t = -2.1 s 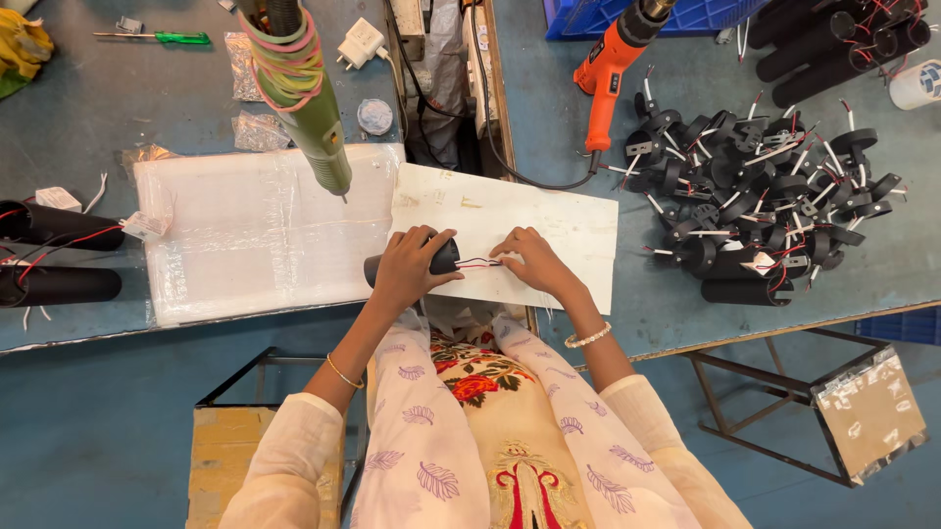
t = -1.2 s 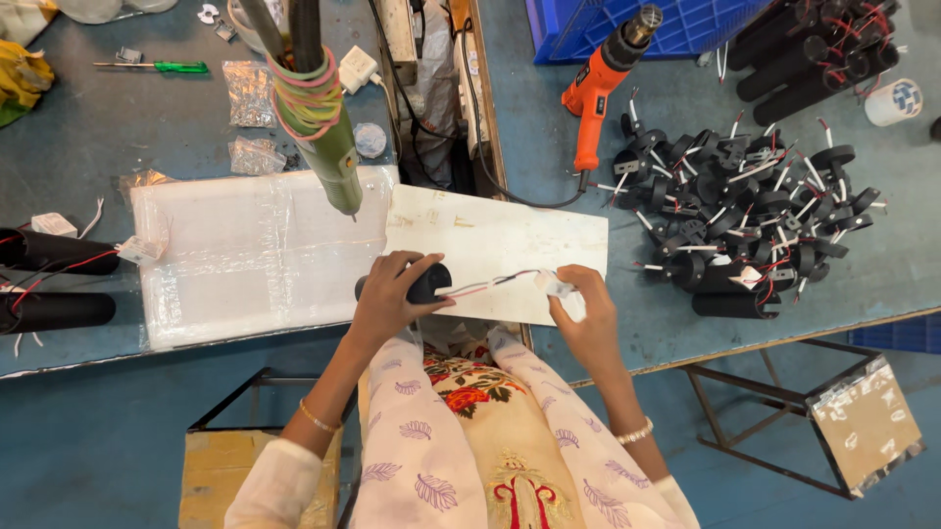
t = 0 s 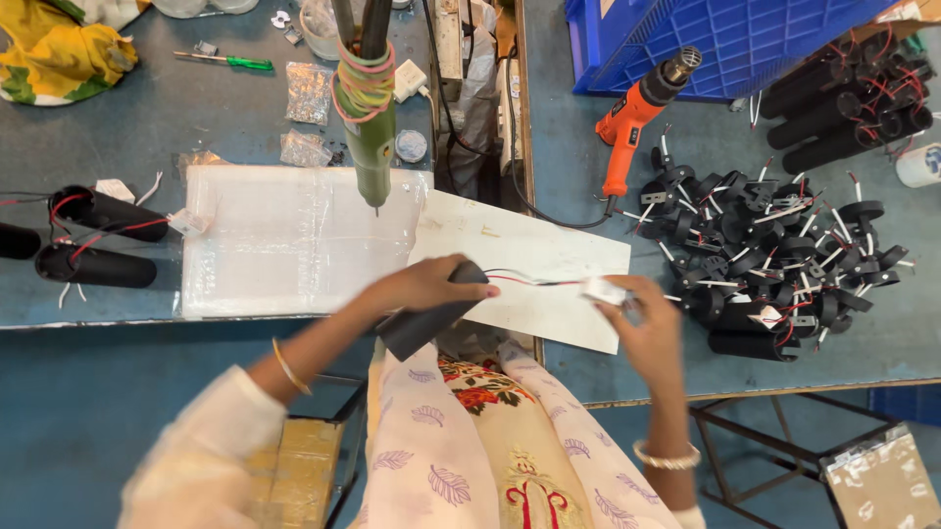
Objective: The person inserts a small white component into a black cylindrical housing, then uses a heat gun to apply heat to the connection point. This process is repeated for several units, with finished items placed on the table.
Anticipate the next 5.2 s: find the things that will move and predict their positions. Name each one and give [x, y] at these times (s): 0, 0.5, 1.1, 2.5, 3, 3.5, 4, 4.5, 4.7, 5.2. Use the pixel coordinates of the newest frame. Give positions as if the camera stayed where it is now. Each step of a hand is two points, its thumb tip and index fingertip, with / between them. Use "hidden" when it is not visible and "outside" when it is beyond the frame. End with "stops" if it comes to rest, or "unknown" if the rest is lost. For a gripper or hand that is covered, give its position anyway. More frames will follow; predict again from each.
black cylindrical housing: [432, 312] [421, 329] [394, 346] [444, 345] [442, 344] [453, 329] [455, 319] [451, 312] [451, 309] [443, 296]
small white wired component: [606, 292] [511, 338] [521, 340] [517, 367] [511, 338] [504, 304] [521, 318] [520, 313] [520, 314] [513, 312]
left hand: [491, 296]/[469, 280] [475, 317]/[455, 353] [461, 339]/[446, 343] [512, 313]/[525, 324] [509, 309]/[523, 318] [519, 298]/[524, 300] [519, 293]/[527, 289] [516, 297]/[517, 273] [513, 295]/[519, 271] [489, 280]/[498, 260]
right hand: [602, 304]/[610, 281] [514, 340]/[504, 326] [524, 344]/[512, 331] [505, 383]/[489, 369] [526, 348]/[511, 346] [507, 332]/[504, 329] [509, 342]/[495, 319] [506, 328]/[504, 327] [504, 333]/[495, 320] [501, 325]/[494, 307]

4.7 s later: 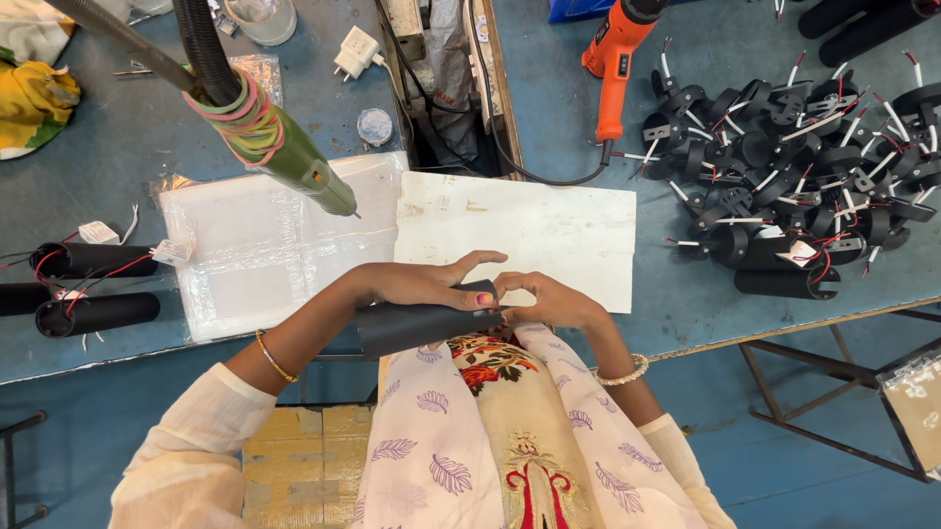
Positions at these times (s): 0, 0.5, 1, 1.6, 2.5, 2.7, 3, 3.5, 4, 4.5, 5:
black cylindrical housing: [428, 319] [419, 305] [421, 265] [422, 269] [432, 273] stops
small white wired component: [516, 298] [511, 294] [547, 259] [534, 264] [542, 267] [545, 266] [547, 268] [534, 266] [535, 264] [542, 269] [536, 274]
left hand: [485, 301]/[502, 258] [461, 285]/[479, 249] [457, 280]/[449, 237] [457, 283]/[455, 243] [487, 259]/[484, 258] [488, 256]/[486, 257] [487, 257]/[485, 259] [493, 262]/[489, 264] stops
right hand: [501, 322]/[490, 309] [499, 310]/[492, 291] [537, 271]/[537, 252] [506, 274]/[505, 268] [534, 276]/[532, 266] [537, 274]/[535, 266] [541, 276]/[539, 268] [520, 272]/[520, 269] [516, 273]/[517, 263] [531, 276]/[530, 266] [522, 279]/[524, 275]

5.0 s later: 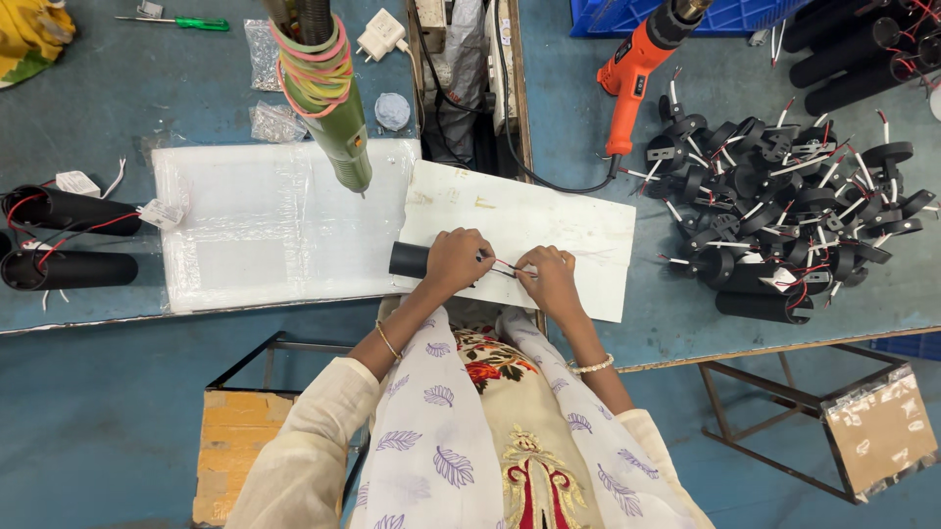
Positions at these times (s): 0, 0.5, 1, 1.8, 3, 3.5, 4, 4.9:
black cylindrical housing: [432, 263] [433, 262] [433, 262] [432, 269] [436, 240] stops
small white wired component: [531, 272] [528, 281] [527, 282] [556, 268] [555, 279] [550, 275] [526, 259] hidden
left hand: [492, 262]/[487, 263] [492, 260]/[488, 262] [493, 260]/[489, 262] [440, 291]/[443, 248] [455, 255]/[432, 217] [459, 256]/[435, 216] [474, 258]/[480, 244] [467, 245]/[480, 229]
right hand: [516, 275]/[518, 272] [516, 285]/[518, 274] [516, 285]/[519, 275] [560, 280]/[556, 255] [556, 291]/[551, 265] [562, 294]/[549, 262] [509, 260]/[512, 254] [511, 267]/[510, 260]

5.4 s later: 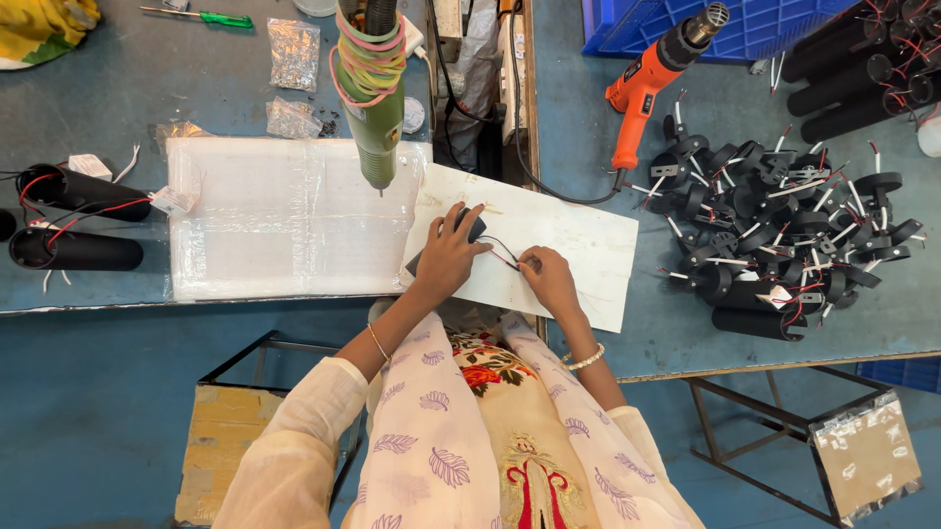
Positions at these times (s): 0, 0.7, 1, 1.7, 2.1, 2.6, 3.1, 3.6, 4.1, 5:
small white wired component: hidden [537, 282] [554, 285] [553, 288] [554, 282] [560, 280] [551, 291] [552, 290] [554, 286] [561, 262]
right hand: [520, 267]/[523, 263] [529, 292]/[532, 277] [549, 296]/[552, 272] [569, 277]/[551, 276] [562, 286]/[563, 282] [546, 287]/[560, 267] [539, 301]/[554, 276] [559, 292]/[553, 282] [552, 295]/[550, 275] [566, 283]/[565, 248]

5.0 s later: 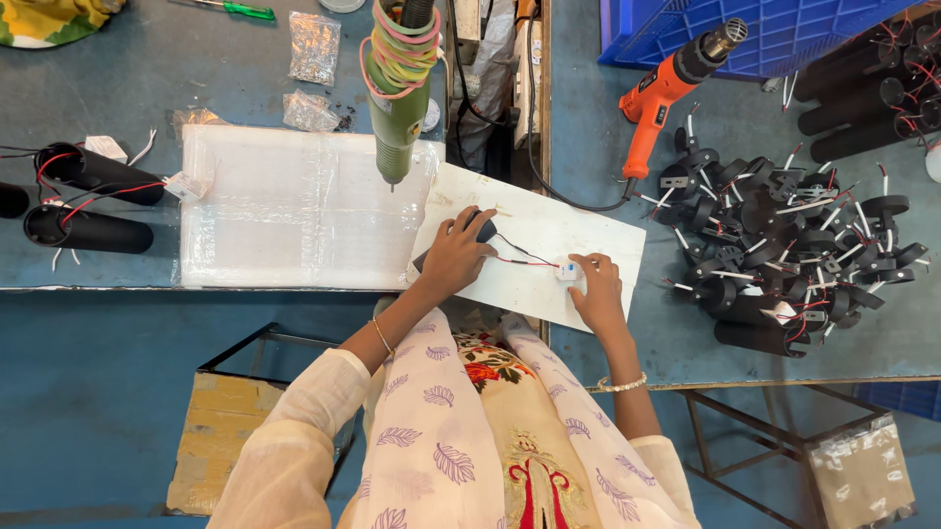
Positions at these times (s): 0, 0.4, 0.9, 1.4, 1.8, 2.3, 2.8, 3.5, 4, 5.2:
orange heat gun: [662, 93] [662, 93] [662, 93] [666, 91] [665, 98] [663, 95] [701, 105] [739, 171] [609, 268] [566, 278]
left hand: [482, 260]/[492, 258] [482, 262]/[493, 257] [481, 260]/[493, 252] [479, 257]/[492, 253] [480, 260]/[493, 255] [476, 261]/[487, 258] [476, 257]/[489, 256] [480, 256]/[491, 256] [477, 257]/[492, 258] [478, 259]/[506, 227]
right hand: [570, 293]/[571, 259] [623, 239]/[631, 225] [658, 142]/[651, 148] [665, 120]/[642, 126] [677, 123]/[637, 126] [671, 113]/[630, 114] [684, 142]/[668, 132] [704, 214]/[701, 193] [653, 272]/[643, 250] [626, 268]/[618, 254]

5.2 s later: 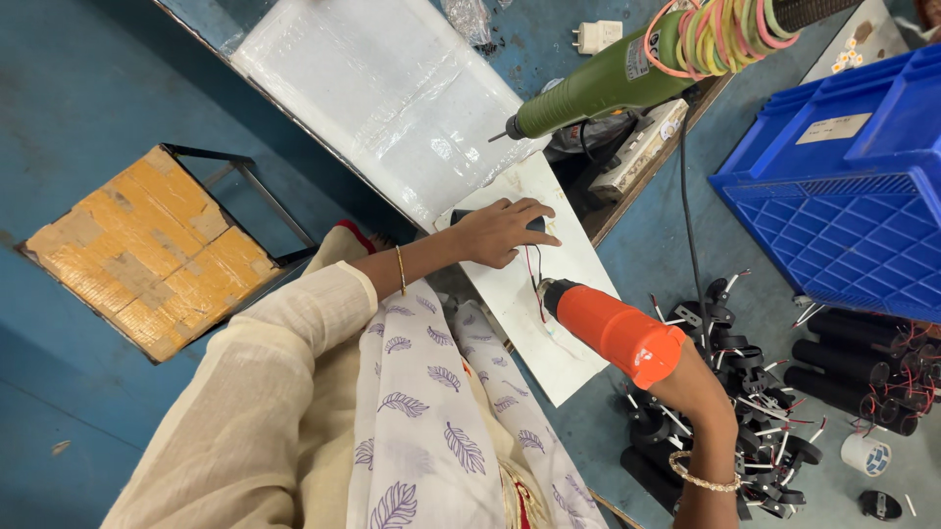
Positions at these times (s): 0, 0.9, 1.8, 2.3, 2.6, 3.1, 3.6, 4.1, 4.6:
orange heat gun: [615, 332] [604, 320] [609, 313] [604, 320] [601, 324] [599, 312] [601, 309] [601, 310] [607, 324]
left hand: [509, 251]/[555, 245] [509, 249]/[567, 229] [544, 259]/[560, 212] stops

